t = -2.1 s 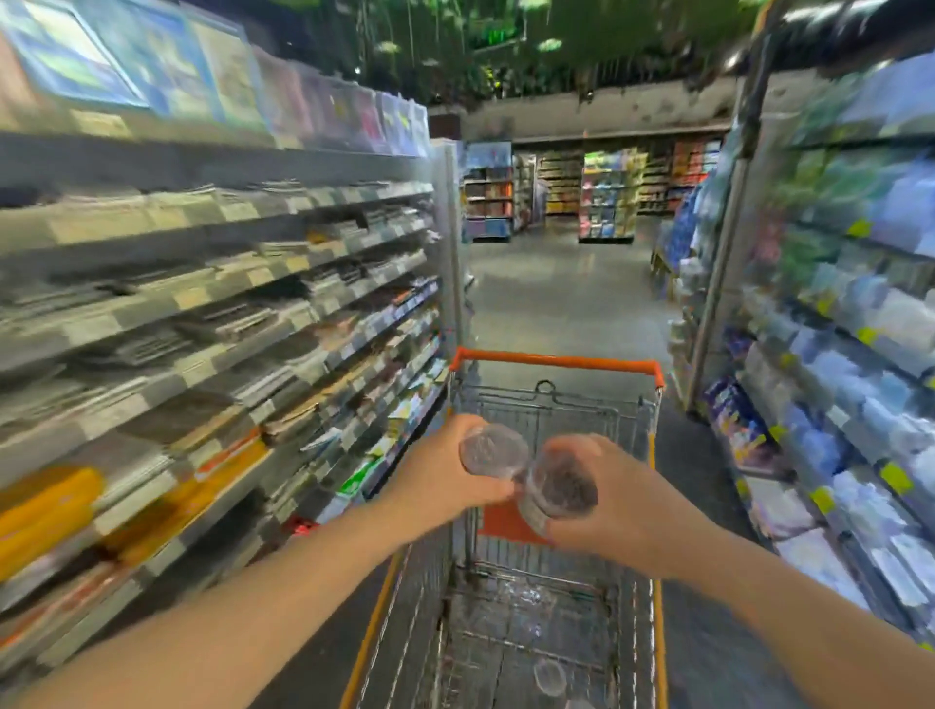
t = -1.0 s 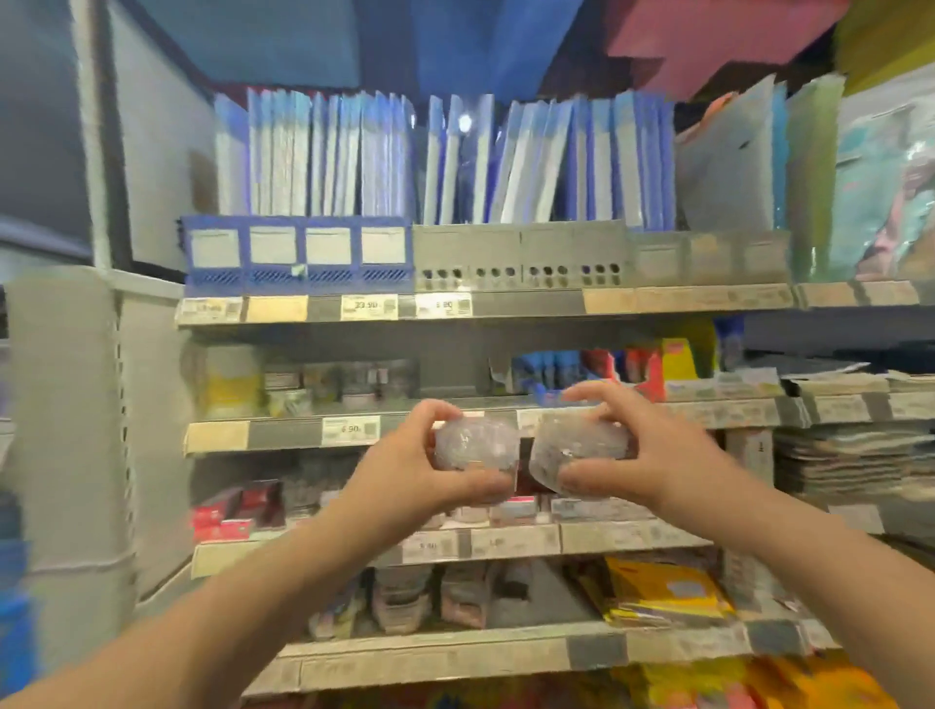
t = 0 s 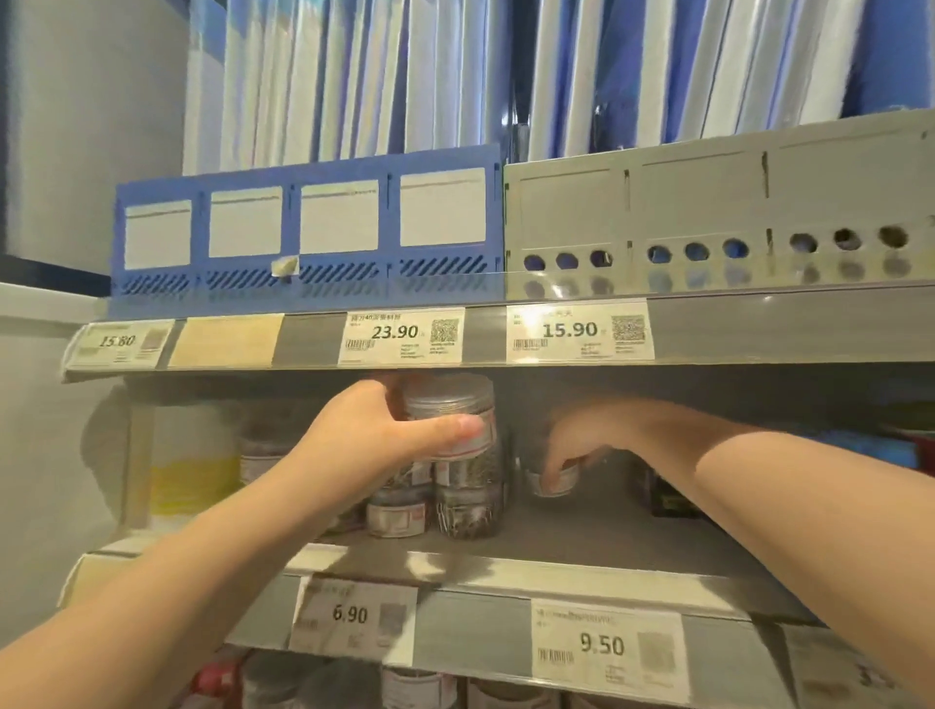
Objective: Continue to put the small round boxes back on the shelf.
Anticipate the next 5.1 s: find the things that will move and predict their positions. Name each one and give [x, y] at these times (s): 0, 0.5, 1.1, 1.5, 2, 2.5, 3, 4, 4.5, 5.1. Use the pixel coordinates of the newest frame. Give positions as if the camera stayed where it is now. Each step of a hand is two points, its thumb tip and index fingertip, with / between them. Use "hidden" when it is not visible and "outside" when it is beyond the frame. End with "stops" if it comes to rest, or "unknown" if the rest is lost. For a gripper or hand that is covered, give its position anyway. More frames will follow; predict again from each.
small round clear box of clips: [449, 414] [471, 416] [475, 465] [501, 493] [561, 465] [537, 450] stops
left hand: [495, 419]/[429, 410] [502, 434]/[485, 368] [498, 490]/[474, 428] [532, 505]/[503, 454] [567, 497]/[521, 446] [501, 465]/[502, 455] [505, 466]/[505, 449] [502, 469]/[505, 455] stops
right hand: [542, 480]/[542, 459] [537, 490]/[526, 457] [532, 483]/[515, 437] [574, 483]/[523, 417] [563, 478]/[546, 448] [533, 451]/[529, 447] [547, 474]/[534, 420] [528, 481]/[520, 455] [531, 480]/[526, 457] [518, 476]/[524, 462]

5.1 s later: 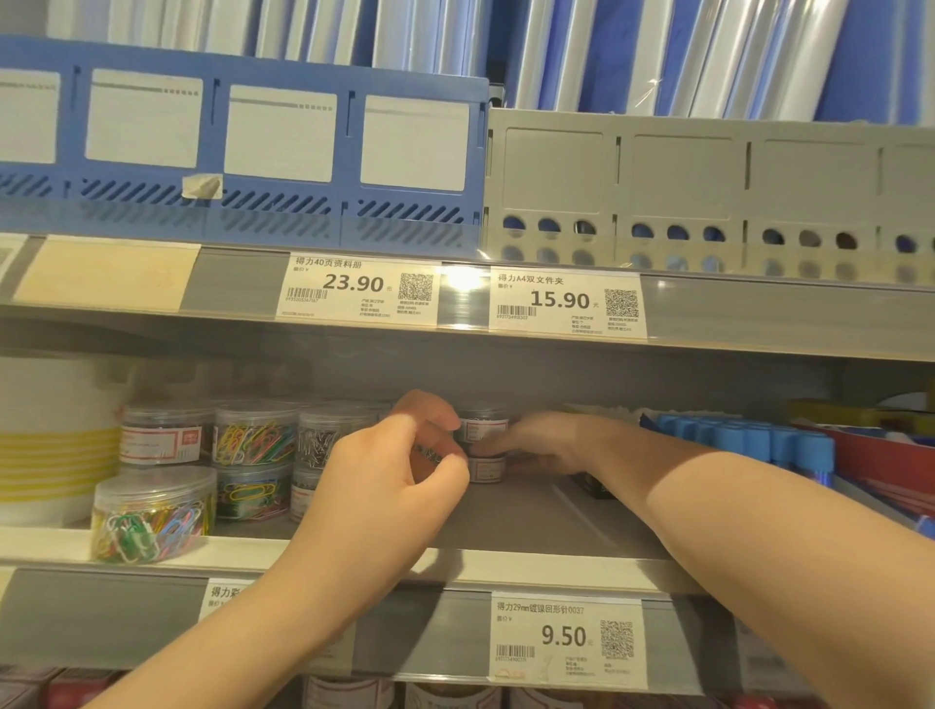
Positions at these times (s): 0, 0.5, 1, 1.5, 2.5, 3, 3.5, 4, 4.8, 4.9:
left hand: [459, 449]/[466, 437] [451, 453]/[464, 442] [604, 563]/[631, 569] unknown
right hand: [460, 458]/[464, 443] [474, 438]/[491, 430] [674, 530]/[644, 454] unknown

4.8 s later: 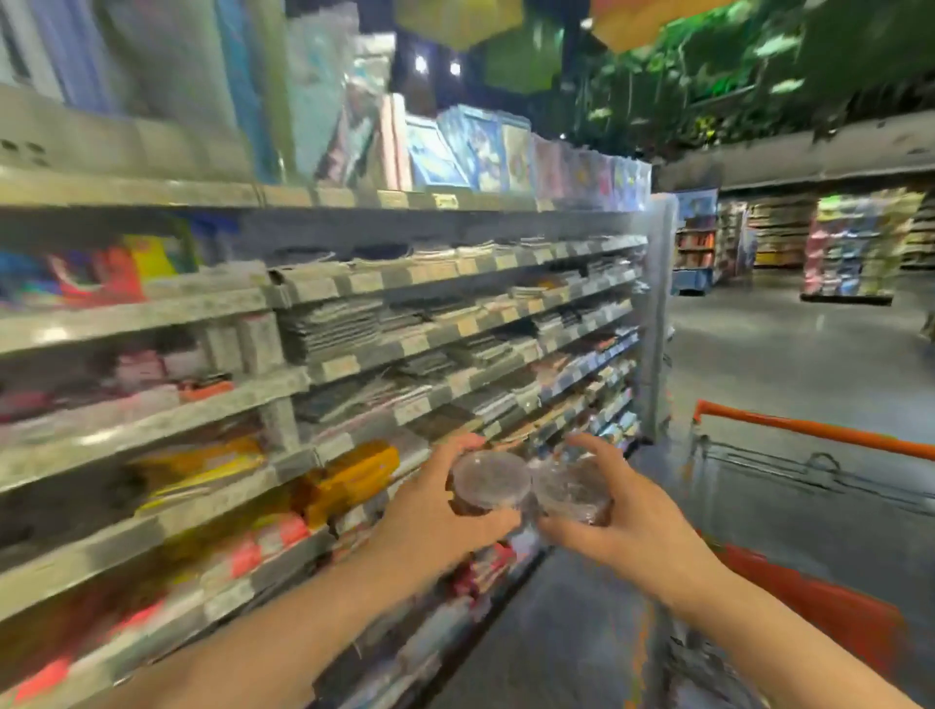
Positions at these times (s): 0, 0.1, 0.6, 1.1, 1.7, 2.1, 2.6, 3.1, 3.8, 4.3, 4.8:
small round clear box of clips: [489, 485] [356, 469] outside outside outside outside outside outside outside outside outside
small round clear box of clips: [571, 490] [435, 466] outside outside outside outside outside outside outside hidden hidden
left hand: [519, 515]/[492, 439] [382, 499]/[357, 419] outside outside outside outside outside outside outside outside outside
right hand: [535, 523]/[553, 432] [389, 504]/[417, 401] outside outside outside outside outside outside outside outside outside

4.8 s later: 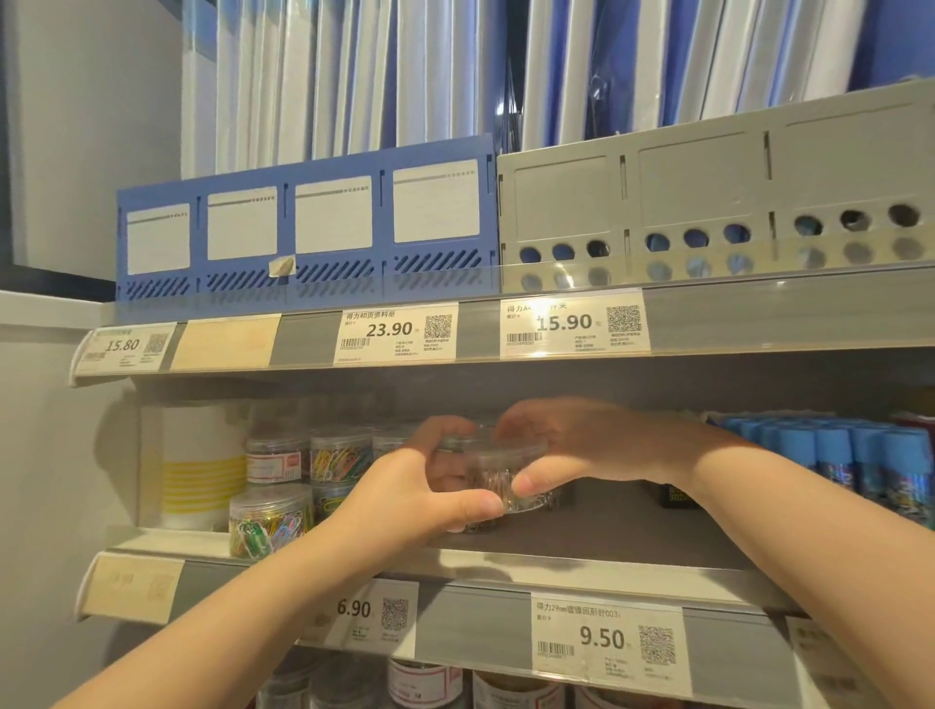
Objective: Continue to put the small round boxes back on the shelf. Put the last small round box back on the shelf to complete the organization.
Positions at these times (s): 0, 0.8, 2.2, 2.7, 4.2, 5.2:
small round clear box of clips: [511, 474] [548, 439] [532, 447] stops
left hand: [514, 514]/[485, 433] [509, 513]/[494, 451] [500, 508]/[510, 486] unknown
right hand: [498, 491]/[483, 442] [531, 442]/[562, 402] [560, 461]/[581, 403] unknown

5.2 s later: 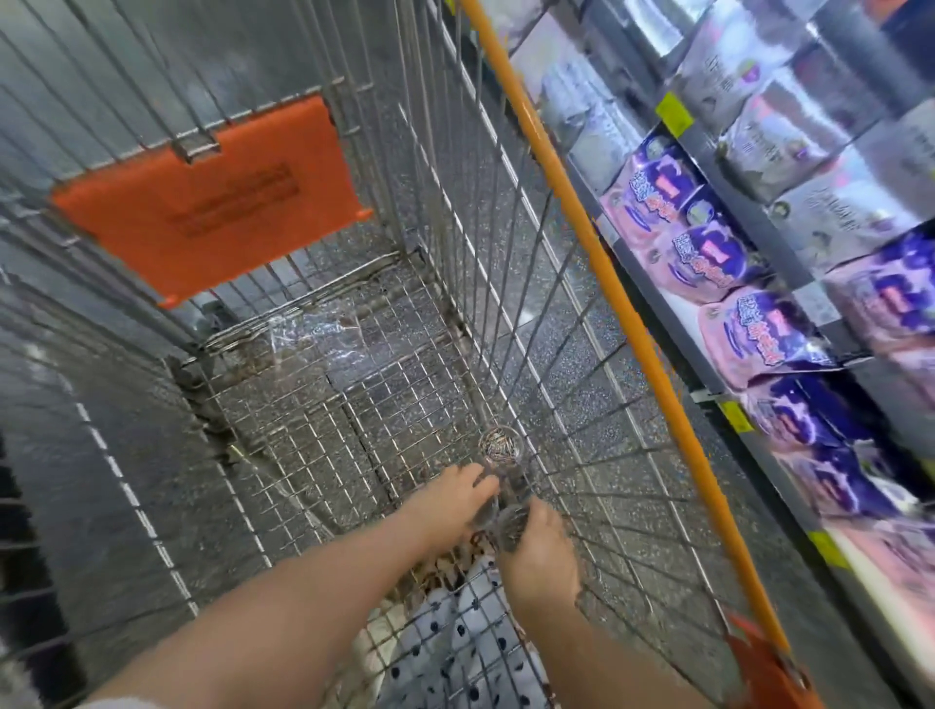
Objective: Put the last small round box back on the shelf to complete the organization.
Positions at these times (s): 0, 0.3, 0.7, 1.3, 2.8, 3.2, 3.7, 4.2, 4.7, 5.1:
small round clear box of clips: [488, 506] [457, 467] [322, 450] hidden hidden hidden hidden hidden hidden hidden
small round clear box of clips: [511, 526] [501, 465] [447, 399] hidden hidden hidden hidden hidden hidden hidden
left hand: [477, 520]/[495, 489] [448, 474]/[473, 433] [351, 456]/[373, 328] unknown
right hand: [501, 544]/[526, 498] [478, 479]/[504, 444] [409, 465]/[454, 370] unknown

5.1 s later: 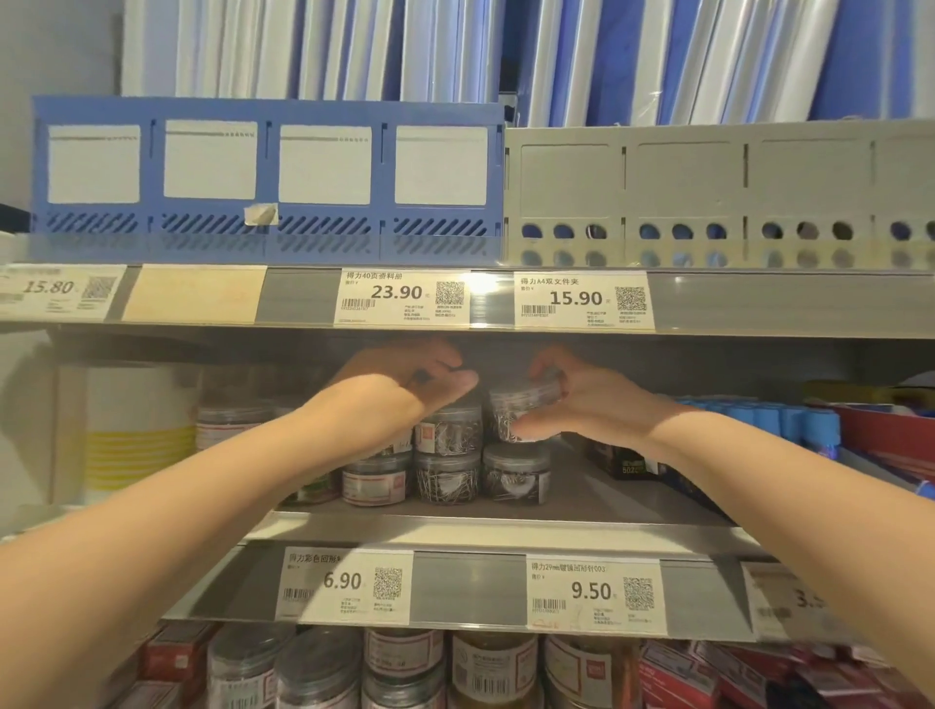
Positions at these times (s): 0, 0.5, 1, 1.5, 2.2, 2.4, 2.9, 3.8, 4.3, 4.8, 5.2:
small round clear box of clips: [524, 408] [514, 426] [515, 427] [545, 437] hidden hidden hidden hidden hidden hidden hidden
left hand: [478, 374]/[473, 366] [457, 379]/[460, 387] [472, 399]/[484, 370] [535, 458]/[556, 439] unknown
right hand: [509, 424]/[518, 381] [493, 437]/[518, 404] [492, 416]/[518, 390] [608, 439]/[606, 431] unknown

